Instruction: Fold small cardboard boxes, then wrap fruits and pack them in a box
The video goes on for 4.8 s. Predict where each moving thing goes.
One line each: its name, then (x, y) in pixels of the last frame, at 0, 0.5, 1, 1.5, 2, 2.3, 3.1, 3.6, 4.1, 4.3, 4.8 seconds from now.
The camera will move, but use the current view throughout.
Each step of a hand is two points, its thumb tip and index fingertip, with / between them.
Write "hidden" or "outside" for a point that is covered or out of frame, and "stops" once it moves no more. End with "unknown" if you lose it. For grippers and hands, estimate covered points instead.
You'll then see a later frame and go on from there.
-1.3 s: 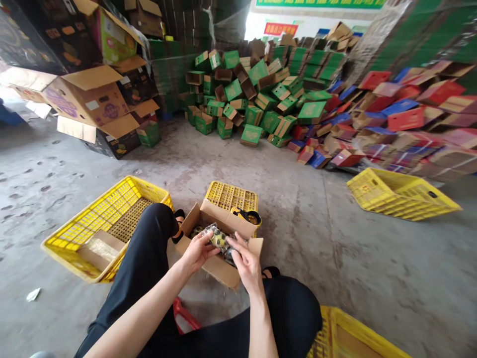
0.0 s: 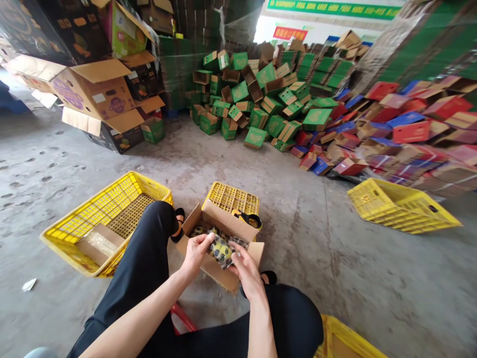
green fruit in black-dotted clear wrapper: (221, 251) (246, 245) (243, 244) (245, 243) (242, 246) (244, 246) (237, 244) (235, 253) hidden hidden hidden
green fruit in black-dotted clear wrapper: (211, 239) (211, 239) (211, 239) (211, 239) (211, 239) (212, 243) (212, 238) (213, 245) (225, 254) (231, 253) (231, 258)
left hand: (215, 234)/(215, 246) (212, 229)/(211, 223) (223, 236)/(214, 229) (217, 239)/(215, 233) (206, 237)/(209, 230) (213, 241)/(213, 236) (207, 224)/(212, 226) (214, 233)/(218, 234) (227, 256)/(228, 237) (227, 259)/(229, 246) (224, 248)/(234, 262)
right hand: (232, 251)/(228, 243) (246, 247)/(252, 238) (242, 246)/(244, 234) (243, 244)/(246, 234) (241, 247)/(242, 236) (241, 247)/(243, 236) (237, 245)/(238, 234) (238, 247)/(236, 242) (235, 247)/(232, 241) (240, 247)/(237, 241) (247, 248)/(244, 244)

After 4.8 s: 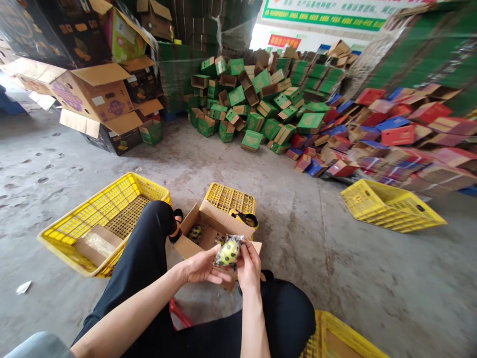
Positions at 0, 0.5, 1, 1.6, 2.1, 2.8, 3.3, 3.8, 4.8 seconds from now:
green fruit in black-dotted clear wrapper: (229, 252) (226, 247) (227, 246) (225, 244) (222, 243) (226, 245) (226, 244) (225, 245) (222, 248)
left hand: (222, 244)/(231, 258) (217, 243)/(214, 241) (216, 238)/(212, 239) (212, 233)/(212, 234) (214, 240)/(214, 229) (214, 240)/(217, 236) (210, 233)/(216, 235) (215, 243)/(217, 235) (219, 252)/(220, 241)

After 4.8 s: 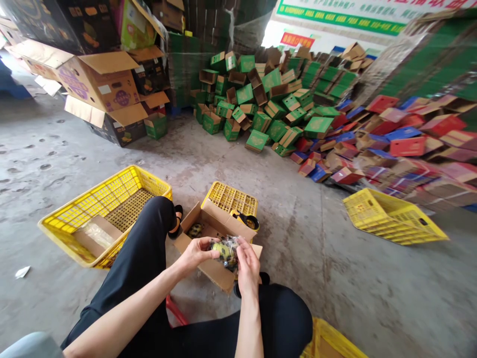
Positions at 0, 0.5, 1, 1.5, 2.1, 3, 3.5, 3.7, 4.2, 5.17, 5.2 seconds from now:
green fruit in black-dotted clear wrapper: (233, 265) (233, 265) (233, 265) (233, 265) (234, 253) (236, 254) (235, 254) (235, 255) (233, 257) (229, 262) (229, 262)
green fruit in black-dotted clear wrapper: (223, 250) (227, 252) (227, 251) (230, 247) (209, 228) (198, 232) hidden hidden hidden hidden hidden
green fruit in black-dotted clear wrapper: hidden hidden hidden hidden (217, 247) (217, 247) (213, 233) (212, 234) (222, 247) stops
left hand: (221, 254)/(221, 242) (219, 240)/(223, 243) (217, 244)/(218, 236) (226, 257)/(226, 240) (208, 236)/(211, 224) (227, 234)/(225, 229) (213, 225)/(212, 227) (208, 221)/(206, 226) (217, 234)/(218, 230) (215, 233)/(213, 239) (214, 233)/(213, 238)
right hand: (238, 247)/(237, 238) (240, 245)/(235, 245) (243, 246)/(239, 243) (242, 246)/(240, 242) (244, 245)/(242, 241) (243, 247)/(241, 245) (247, 249)/(245, 246) (244, 247)/(242, 243) (231, 250)/(230, 240) (237, 250)/(234, 240) (237, 250)/(235, 240)

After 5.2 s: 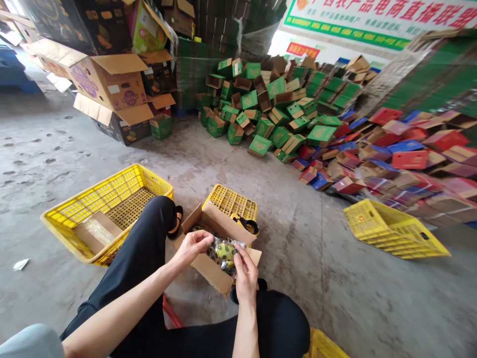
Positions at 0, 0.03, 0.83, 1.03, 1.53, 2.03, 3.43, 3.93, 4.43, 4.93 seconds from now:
left hand: (215, 236)/(213, 241) (215, 235)/(213, 241) (217, 238)/(215, 242) (216, 237)/(215, 231) (214, 235)/(215, 238) (213, 234)/(217, 232) (218, 247)/(217, 240) (219, 246)/(219, 240) (215, 240)/(216, 234) (219, 248)/(217, 236)
right hand: (236, 253)/(234, 243) (236, 253)/(234, 243) (237, 253)/(234, 248) (236, 253)/(233, 248) (238, 252)/(238, 240) (236, 253)/(234, 247) (237, 253)/(237, 254) (234, 254)/(235, 250) (236, 253)/(237, 251) (240, 252)/(239, 244)

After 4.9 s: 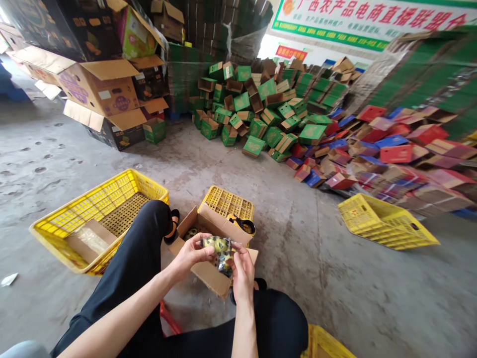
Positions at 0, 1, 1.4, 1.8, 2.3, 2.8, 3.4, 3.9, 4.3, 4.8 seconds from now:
green fruit in black-dotted clear wrapper: (226, 266) (226, 266) (226, 266) (226, 266) (228, 257) (228, 258) (228, 257) (226, 253) (225, 249) (220, 252)
green fruit in black-dotted clear wrapper: (218, 245) (221, 251) (219, 251) (219, 248) (204, 234) stops
left hand: (214, 249)/(213, 238) (214, 248)/(210, 257) (214, 254)/(215, 234) (211, 243)/(209, 244) (202, 231)/(194, 228) (199, 242)/(197, 240) (210, 252)/(209, 254) (214, 243)/(219, 240) (222, 254)/(225, 244) (218, 264)/(217, 240)
right hand: (235, 252)/(234, 244) (236, 253)/(232, 255) (235, 253)/(231, 256) (233, 253)/(233, 240) (251, 252)/(243, 245) (250, 251)/(242, 246) (234, 253)/(239, 248) unknown

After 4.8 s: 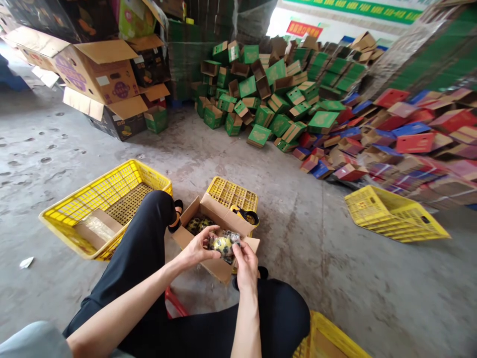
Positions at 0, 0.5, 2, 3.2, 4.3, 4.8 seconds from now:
green fruit in black-dotted clear wrapper: (224, 243) (226, 244) (229, 244) (226, 241) (217, 244) (203, 253)
left hand: (222, 255)/(221, 231) (221, 250)/(223, 236) (218, 238)/(221, 237) (216, 240)/(218, 232) (206, 236)/(209, 234) (191, 242)/(196, 237)
right hand: (235, 242)/(234, 239) (237, 243)/(236, 241) (246, 244)/(244, 241) (246, 248)/(241, 234) (230, 250)/(235, 242) (214, 264)/(221, 255)

